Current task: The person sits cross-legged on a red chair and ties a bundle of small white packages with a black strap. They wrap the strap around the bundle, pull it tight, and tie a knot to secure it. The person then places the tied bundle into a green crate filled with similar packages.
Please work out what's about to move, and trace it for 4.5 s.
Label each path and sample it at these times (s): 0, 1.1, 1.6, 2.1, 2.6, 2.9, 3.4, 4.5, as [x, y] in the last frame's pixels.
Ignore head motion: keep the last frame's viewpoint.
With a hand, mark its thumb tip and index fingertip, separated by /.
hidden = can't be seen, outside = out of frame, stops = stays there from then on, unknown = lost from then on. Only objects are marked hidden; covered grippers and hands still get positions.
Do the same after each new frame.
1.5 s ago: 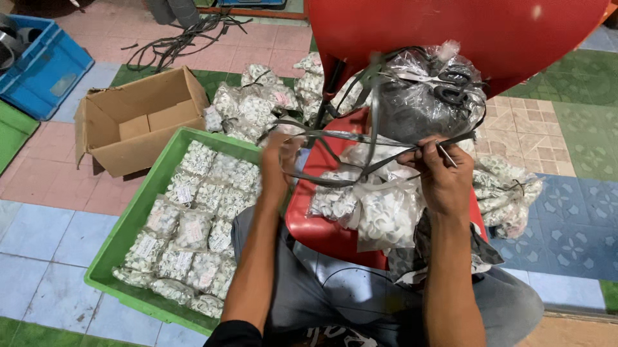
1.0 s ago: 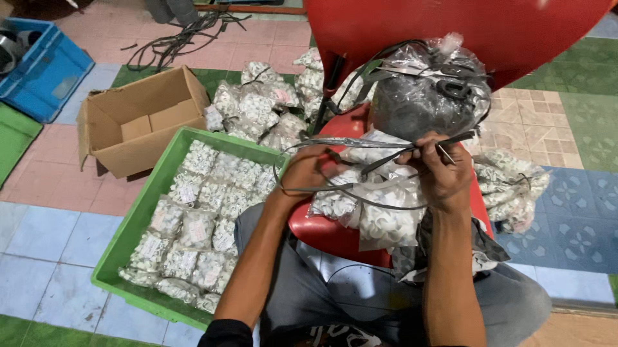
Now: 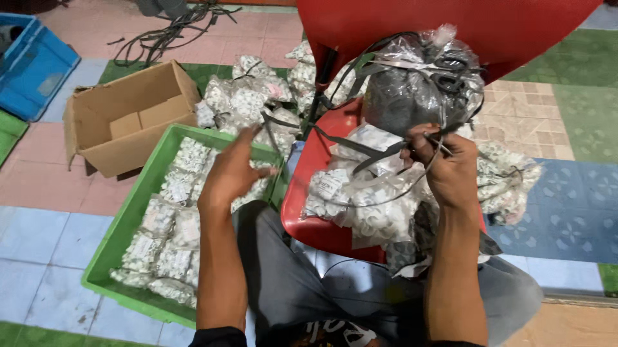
black strap: [379, 156] [376, 147] [379, 151] [385, 156] [389, 157] [388, 153] [381, 151] [370, 126]
thin metal pin tool: [442, 147] hidden hidden hidden [421, 161] [422, 158] hidden hidden
left hand: [275, 167]/[253, 127] [375, 149]/[360, 148] [379, 161]/[374, 156] [385, 167]/[383, 163] [376, 138]/[383, 140] [386, 171]/[379, 129] [355, 151]/[368, 143] [317, 142]/[311, 124]
right hand: [415, 134]/[413, 131] [385, 161]/[398, 152] [395, 153]/[394, 147] [393, 145]/[399, 136] [413, 142]/[411, 133] [405, 139]/[405, 134] [427, 89]/[420, 89] [392, 123]/[388, 153]

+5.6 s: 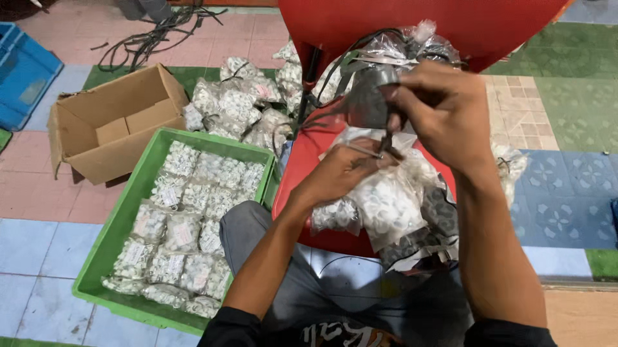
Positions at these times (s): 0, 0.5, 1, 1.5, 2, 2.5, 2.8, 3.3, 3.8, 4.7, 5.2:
black strap: [386, 140] [365, 134] [372, 130] [363, 140] [355, 150] [353, 154] [354, 150] [358, 144] [370, 144] [368, 149] [363, 152]
bundle of small white packages: [372, 189] [375, 188] [369, 188] [364, 192] [356, 191] [356, 192] [355, 189] [358, 189] [360, 188] stops
thin metal pin tool: [364, 151] [345, 141] [338, 149] [357, 153] [365, 146] [352, 144] [351, 139] [354, 135] [364, 141] hidden hidden
left hand: [388, 162]/[400, 161] [373, 147]/[381, 152] [365, 141]/[351, 147] [367, 142]/[363, 136] [370, 158]/[369, 152] [352, 135]/[353, 133] [347, 132]/[347, 132] [353, 142]/[356, 133] [362, 145]/[365, 140] [375, 149]/[373, 153] [358, 139]/[365, 145]
right hand: [390, 82]/[386, 93] [404, 120]/[394, 103] [390, 141]/[388, 134] [354, 159]/[356, 154] [367, 141]/[372, 141] [361, 150]/[368, 143] [361, 147]/[364, 136] [360, 140]/[364, 133] [371, 146]/[375, 143] [372, 159]/[376, 155] [415, 99]/[418, 96]

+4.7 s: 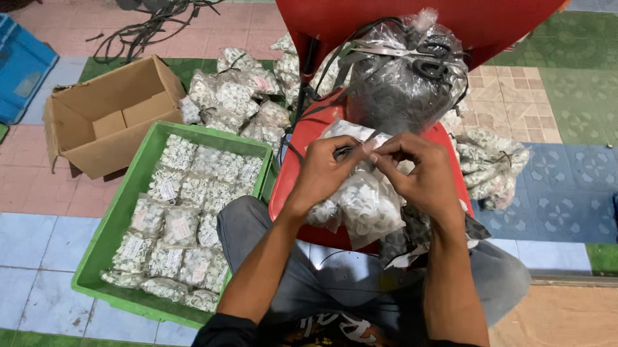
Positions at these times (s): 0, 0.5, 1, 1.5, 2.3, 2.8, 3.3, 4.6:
black strap: [367, 148] [362, 151] [358, 146] [357, 148] [345, 166] [349, 164] [350, 170] [357, 156]
bundle of small white packages: [358, 188] [360, 184] [359, 184] [349, 188] [346, 191] [344, 190] [348, 187] [350, 194]
left hand: [375, 148]/[372, 152] [358, 138]/[365, 143] [357, 139]/[360, 135] [347, 155]/[349, 157] [342, 161]/[347, 159] [342, 158]/[341, 162] [328, 162]/[324, 167] [364, 154]/[368, 149]
right hand: [371, 158]/[376, 154] [416, 96]/[419, 93] [405, 89]/[411, 82] [355, 138]/[355, 140] [354, 171]/[352, 164] [354, 163]/[354, 158] [373, 170]/[371, 168] [365, 165]/[364, 155]

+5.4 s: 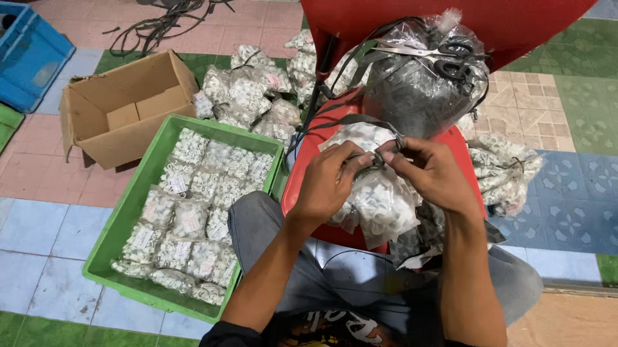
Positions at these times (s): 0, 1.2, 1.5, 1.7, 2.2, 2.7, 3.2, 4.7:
black strap: [381, 149] [366, 155] [367, 152] [369, 152] [369, 157] [372, 157] [381, 159] [386, 155]
right hand: [384, 157]/[379, 152] [376, 159]/[383, 161] [379, 160]/[380, 163] [380, 160]/[380, 166] [372, 163]/[386, 170] [373, 162]/[383, 168] [394, 169]/[393, 168] [394, 159]/[402, 136]

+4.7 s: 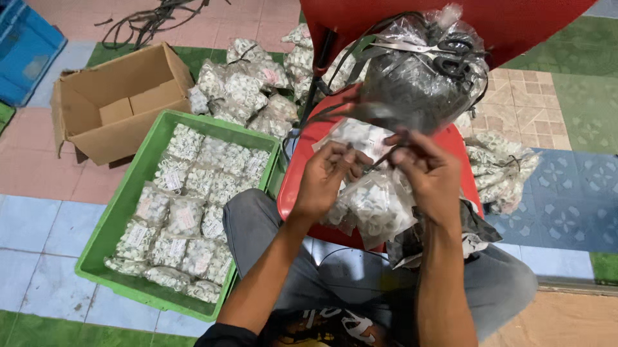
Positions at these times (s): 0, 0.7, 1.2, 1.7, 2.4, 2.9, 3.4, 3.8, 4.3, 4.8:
black strap: [384, 154] [385, 149] [375, 152] [359, 174] [363, 159] [380, 146] [386, 141] [380, 158] [378, 149] [392, 147]
bundle of small white packages: [367, 188] [366, 187] [366, 181] [371, 180] [367, 173] [365, 180] [370, 178] [369, 178] [364, 182] [367, 189]
left hand: [355, 157]/[361, 156] [357, 150]/[359, 170] [358, 173]/[374, 178] [359, 183]/[358, 190] [352, 176]/[361, 173] [353, 173]/[359, 170] [351, 161]/[361, 171] [359, 163]/[357, 185] [347, 168]/[353, 176] [360, 193]/[359, 190]
right hand: [393, 158]/[401, 135] [379, 160]/[381, 170] [379, 166]/[382, 181] [382, 174]/[394, 194] [386, 163]/[386, 182] [392, 174]/[389, 180] [399, 169]/[391, 181] [398, 172]/[397, 189] [401, 182]/[404, 184] [374, 192]/[379, 195]

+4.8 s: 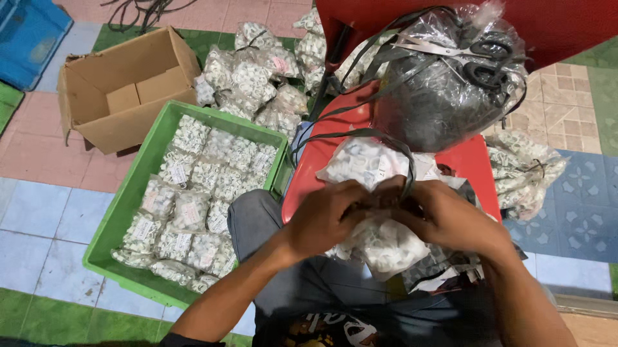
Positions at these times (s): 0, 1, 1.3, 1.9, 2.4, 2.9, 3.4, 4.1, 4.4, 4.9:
black strap: [408, 164] [404, 166] [395, 160] [388, 173] [388, 176] [381, 165] [381, 161] [376, 164] [373, 165] [378, 162]
bundle of small white packages: [377, 208] [379, 205] [373, 201] [374, 209] [375, 208] [384, 211] [385, 214] [388, 216] [384, 216] [382, 219]
black-handled scissors: [460, 53] [460, 53] [460, 53] [460, 53] [460, 53] [460, 53] [467, 57] [547, 92] [444, 195] [423, 198]
left hand: [369, 213]/[368, 209] [371, 214]/[364, 209] [350, 204]/[359, 200] [363, 188]/[365, 206] [364, 189]/[368, 202] [392, 183]/[370, 192] [395, 176]/[370, 188] [389, 172]/[371, 188] [382, 166]/[365, 178] [392, 173]/[375, 182]
right hand: [384, 213]/[390, 214] [396, 214]/[405, 214] [392, 207]/[412, 206] [395, 194]/[397, 214] [402, 203]/[400, 213] [469, 92]/[470, 80] [490, 83]/[495, 44] [529, 148]/[546, 87] [463, 217]/[464, 196] [433, 231]/[418, 190]

